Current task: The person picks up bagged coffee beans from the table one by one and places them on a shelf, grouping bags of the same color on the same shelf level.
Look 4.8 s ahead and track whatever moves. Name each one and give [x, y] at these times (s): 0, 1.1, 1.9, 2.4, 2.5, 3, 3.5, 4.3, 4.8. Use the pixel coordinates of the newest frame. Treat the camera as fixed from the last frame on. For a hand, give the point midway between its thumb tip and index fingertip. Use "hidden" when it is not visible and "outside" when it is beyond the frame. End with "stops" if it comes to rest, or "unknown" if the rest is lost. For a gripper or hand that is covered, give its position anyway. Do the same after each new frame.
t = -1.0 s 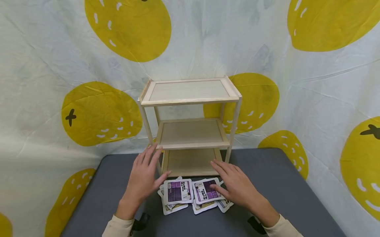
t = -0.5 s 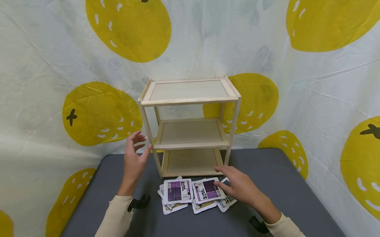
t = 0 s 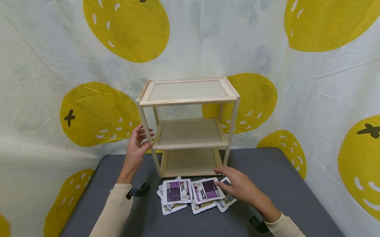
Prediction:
right hand: [218, 178] [219, 180] [213, 187] [212, 191] [213, 193] [214, 189] [214, 186] [213, 185] [213, 182]

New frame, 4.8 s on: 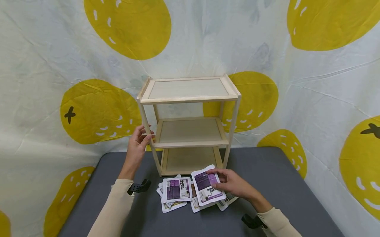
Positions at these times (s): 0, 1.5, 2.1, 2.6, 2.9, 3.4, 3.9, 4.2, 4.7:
purple and white coffee bag: [208, 185] [207, 170] [207, 160] [208, 151] [208, 147] [209, 138] [211, 130] [210, 124] [211, 112]
right hand: [213, 181] [214, 166] [216, 155] [219, 147] [220, 143] [222, 135] [223, 126] [223, 120] [226, 108]

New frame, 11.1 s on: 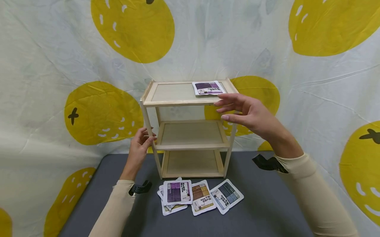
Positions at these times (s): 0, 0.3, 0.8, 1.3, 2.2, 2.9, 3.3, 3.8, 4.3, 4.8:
purple and white coffee bag: [178, 192] [178, 192] [178, 192] [178, 192] [178, 192] [178, 192] [178, 192] [179, 194] [182, 197] [188, 199]
right hand: [225, 108] [217, 126] [202, 155] [193, 171] [188, 179] [184, 183] [183, 185] [182, 190] [184, 193] [190, 197]

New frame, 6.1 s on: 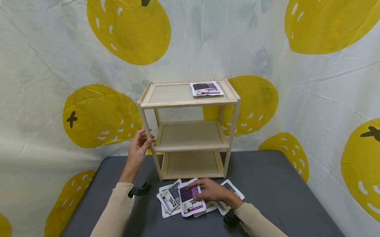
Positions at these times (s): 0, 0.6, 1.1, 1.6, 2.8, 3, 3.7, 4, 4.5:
purple and white coffee bag: [191, 197] [193, 194] [196, 185] [196, 179] [195, 160] [195, 156] [195, 133] [193, 126] [189, 114]
right hand: [194, 195] [197, 190] [201, 182] [203, 175] [203, 156] [203, 151] [204, 129] [203, 121] [200, 109]

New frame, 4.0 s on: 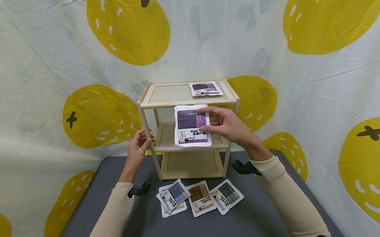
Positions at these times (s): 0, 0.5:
purple and white coffee bag: [192, 126] [189, 114]
right hand: [202, 121] [200, 109]

